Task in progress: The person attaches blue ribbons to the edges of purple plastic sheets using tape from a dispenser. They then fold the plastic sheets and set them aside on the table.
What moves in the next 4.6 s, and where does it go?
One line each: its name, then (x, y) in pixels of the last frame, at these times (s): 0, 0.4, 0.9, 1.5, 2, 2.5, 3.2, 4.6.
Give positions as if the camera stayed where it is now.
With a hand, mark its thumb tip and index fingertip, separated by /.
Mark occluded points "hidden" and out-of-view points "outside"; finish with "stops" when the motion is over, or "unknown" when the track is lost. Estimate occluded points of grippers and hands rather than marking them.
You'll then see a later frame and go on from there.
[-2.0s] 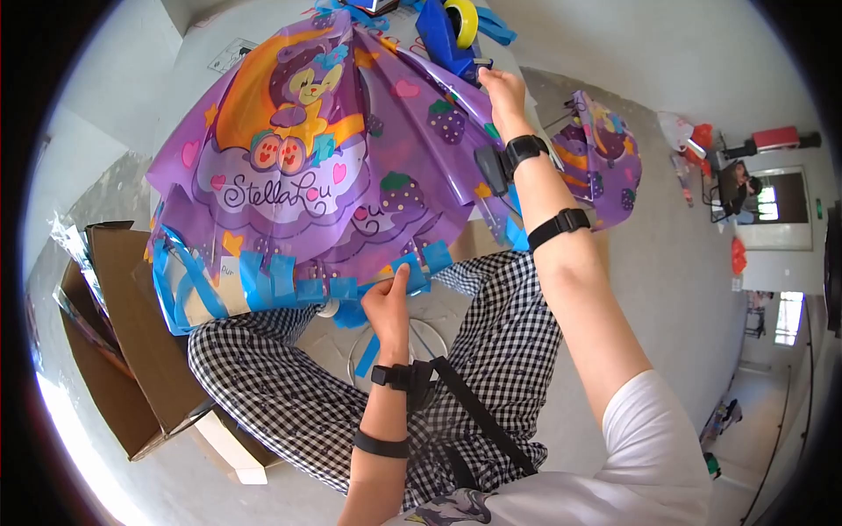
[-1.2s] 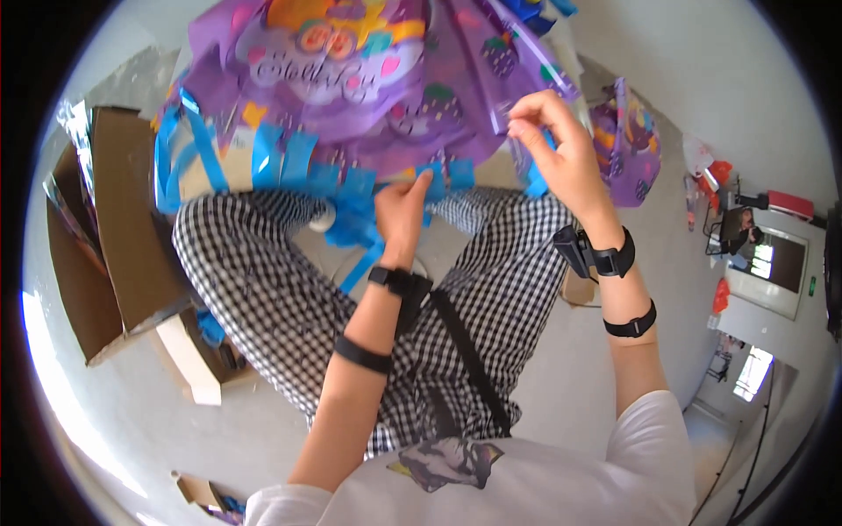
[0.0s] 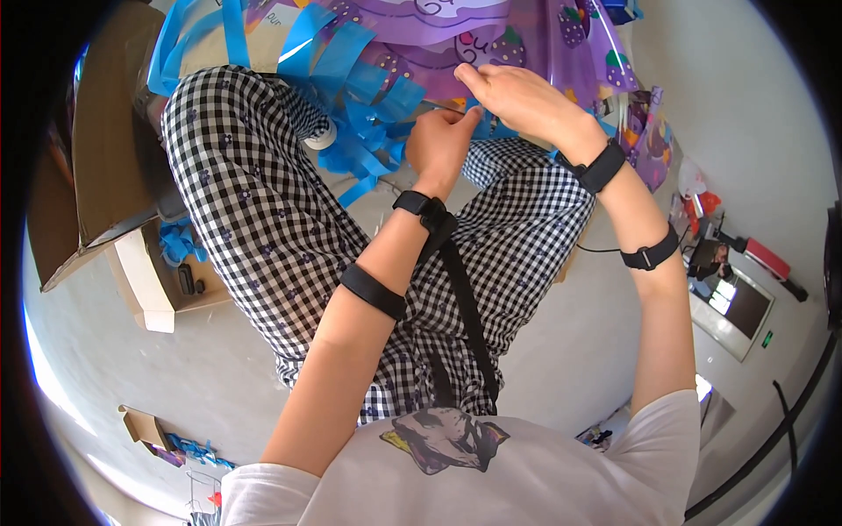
left hand: (478, 113)/(465, 132) (479, 112)/(467, 136) (481, 112)/(468, 133) (483, 104)/(468, 130) (470, 115)/(457, 129) (449, 126)/(458, 87) (450, 133)/(479, 105) (445, 121)/(478, 99)
right hand: (489, 94)/(465, 71) (482, 91)/(458, 69) (480, 84)/(466, 65) (479, 79)/(468, 64) (476, 81)/(466, 61) (477, 80)/(468, 60) (468, 77)/(464, 63) (494, 146)/(501, 130)

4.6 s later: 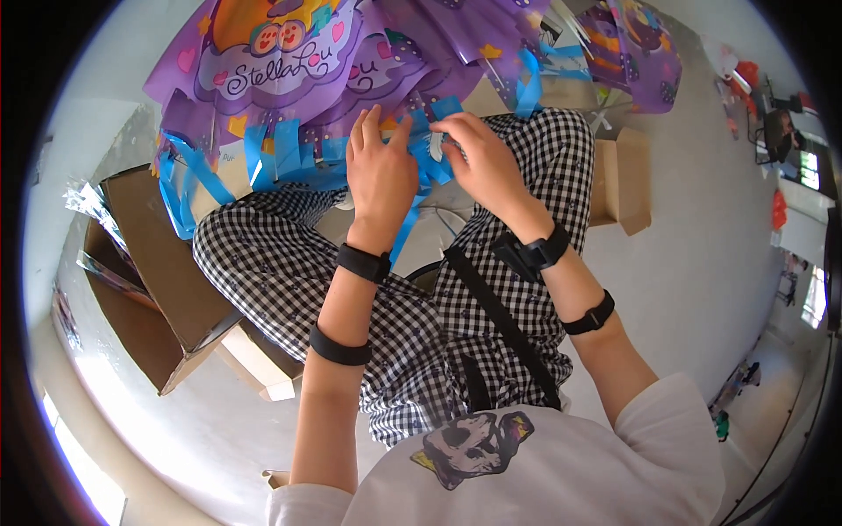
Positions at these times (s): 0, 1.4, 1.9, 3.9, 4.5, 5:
long blue ribbon: (428, 147) (422, 146) (438, 142) (400, 160) stops
left hand: (394, 150)/(408, 114) (369, 190)/(380, 174) (386, 162)/(376, 149) (237, 127)/(223, 119) (357, 142)/(357, 118) (304, 93)/(302, 85)
right hand: (446, 146)/(441, 129) (442, 125)/(463, 122) (454, 114)/(471, 112) (389, 101)/(387, 82) (415, 76)/(409, 57) (451, 108)/(453, 116)

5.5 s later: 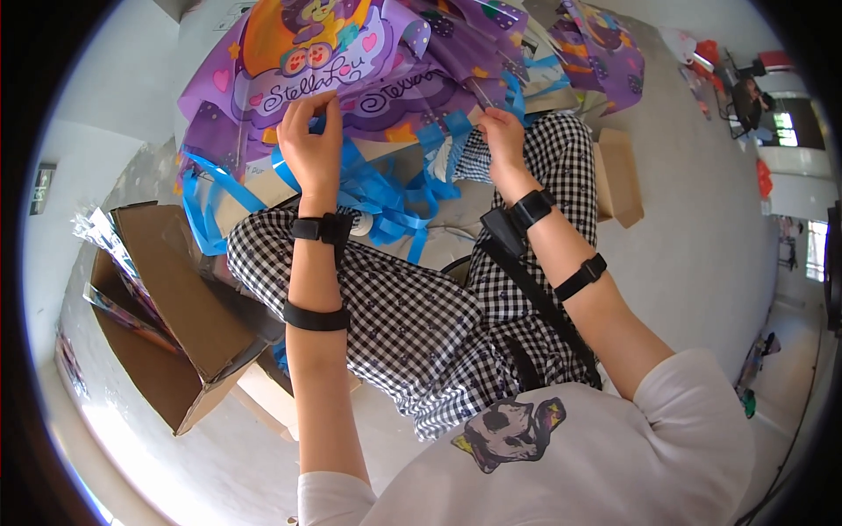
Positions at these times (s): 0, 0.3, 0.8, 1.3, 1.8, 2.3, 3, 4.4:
purple StellaLou plastic sheet: (349, 66) (349, 65) (355, 66) (344, 74) (329, 53) (327, 61) (333, 78) (336, 67)
long blue ribbon: (441, 151) (441, 151) (451, 130) (376, 131) (343, 163) (375, 192) (361, 223) (373, 201)
left hand: (334, 103)/(332, 97) (360, 108)/(360, 103) (434, 146)/(441, 121) (416, 127)/(399, 108) (370, 162)/(356, 147) (395, 186)/(385, 168) (391, 207)/(384, 193) (393, 198)/(388, 182)
right hand: (475, 111)/(476, 111) (469, 100)/(466, 102) (448, 81)/(446, 87) (438, 91)/(431, 85) (459, 104)/(452, 103) outside outside unknown

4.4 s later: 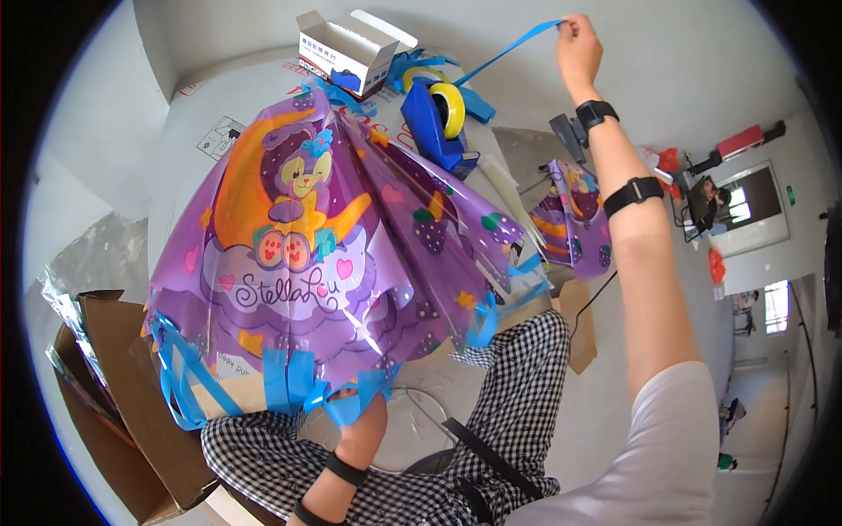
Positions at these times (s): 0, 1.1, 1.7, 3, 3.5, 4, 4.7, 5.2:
blue ribbon: (507, 50) (449, 489) (452, 466) (393, 433) (403, 428) (413, 443) (479, 497) (454, 485)
blue ribbon: hidden (455, 482) (464, 448) (549, 159) (406, 157) hidden hidden hidden
long blue ribbon: (355, 398) (383, 390) stops
left hand: (371, 391)/(367, 375) (446, 494)/(441, 473) (443, 469)/(439, 458) (374, 424)/(376, 420) (398, 430)/(398, 426) (380, 460)/(399, 450) (439, 468)/(442, 451) (445, 454)/(457, 446)
right hand: (563, 24)/(562, 20) (462, 480)/(468, 461) (469, 465)/(474, 459) (507, 82)/(513, 79) (381, 116)/(375, 95) (423, 468)/(419, 451) (473, 513)/(455, 502) (446, 494)/(441, 493)

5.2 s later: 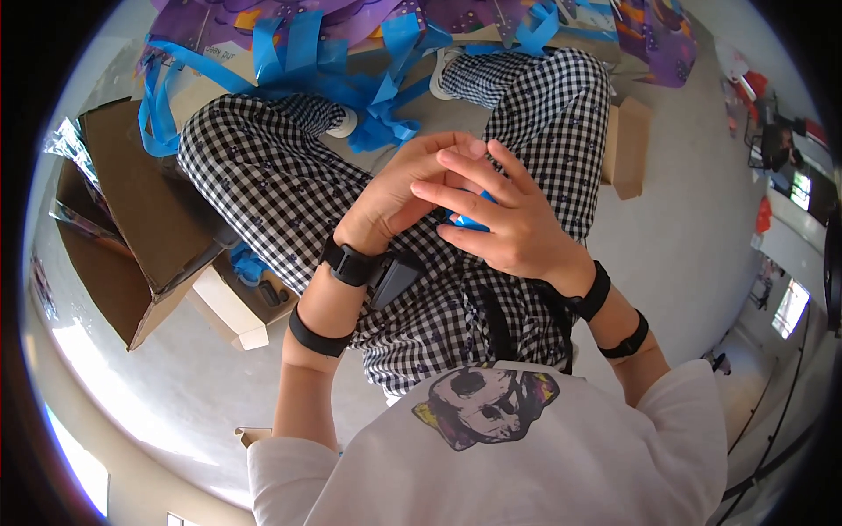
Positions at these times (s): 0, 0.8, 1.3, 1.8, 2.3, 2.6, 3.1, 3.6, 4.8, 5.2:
blue ribbon: (471, 214) (477, 198) (423, 239) (294, 157) (285, 102) (247, 99) (288, 121) (504, 79) (460, 110) (466, 97)
long blue ribbon: (399, 59) (399, 59) (399, 59) (399, 59) (388, 120) (410, 130) (405, 39) stops
left hand: (469, 146)/(489, 151) (475, 183)/(478, 184) (384, 256)/(383, 241) (249, 187)/(259, 173) (239, 114)/(272, 82) (211, 119)/(242, 83) (280, 98)/(290, 85) (495, 116)/(476, 107) (465, 92)/(466, 89) (479, 110)/(473, 101)
right hand: (455, 229)/(450, 224) (487, 259)/(471, 251) (441, 134)/(439, 121) (415, 163)/(415, 151) (418, 195)/(422, 192) (495, 157)/(500, 146) (463, 138)/(454, 97) (512, 77)/(500, 65) (475, 158)/(488, 138) (484, 119)/(499, 98)

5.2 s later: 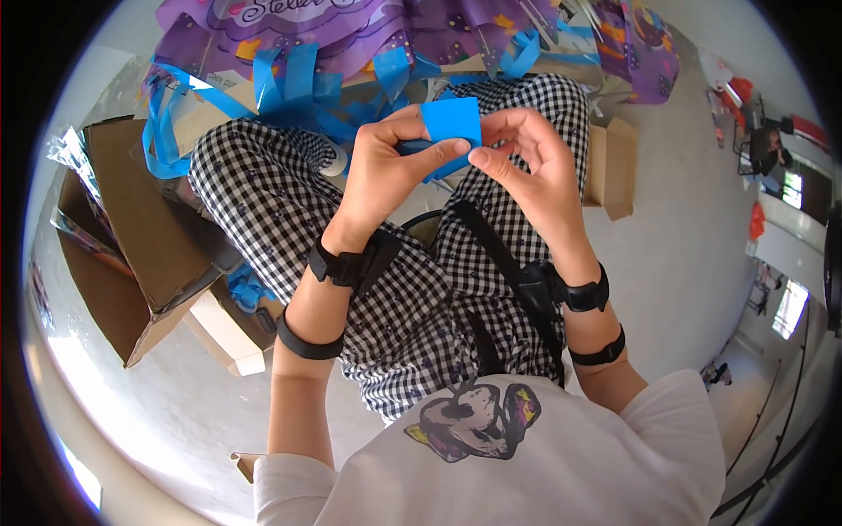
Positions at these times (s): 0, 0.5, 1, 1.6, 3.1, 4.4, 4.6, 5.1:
blue ribbon: (450, 134) (453, 156) (458, 180) (457, 178) (469, 78) (451, 83) stops
left hand: (463, 147)/(457, 138) (439, 121)/(443, 145) (464, 172)/(455, 175) (462, 159)/(459, 167) (475, 77)/(469, 81) (432, 98)/(424, 69) (439, 91)/(422, 71) (449, 74)/(420, 72)
right hand: (467, 156)/(482, 133) (475, 158)/(483, 146) (472, 186)/(483, 165) (470, 179)/(485, 160) (475, 61)/(476, 58) (462, 63)/(473, 63) stops

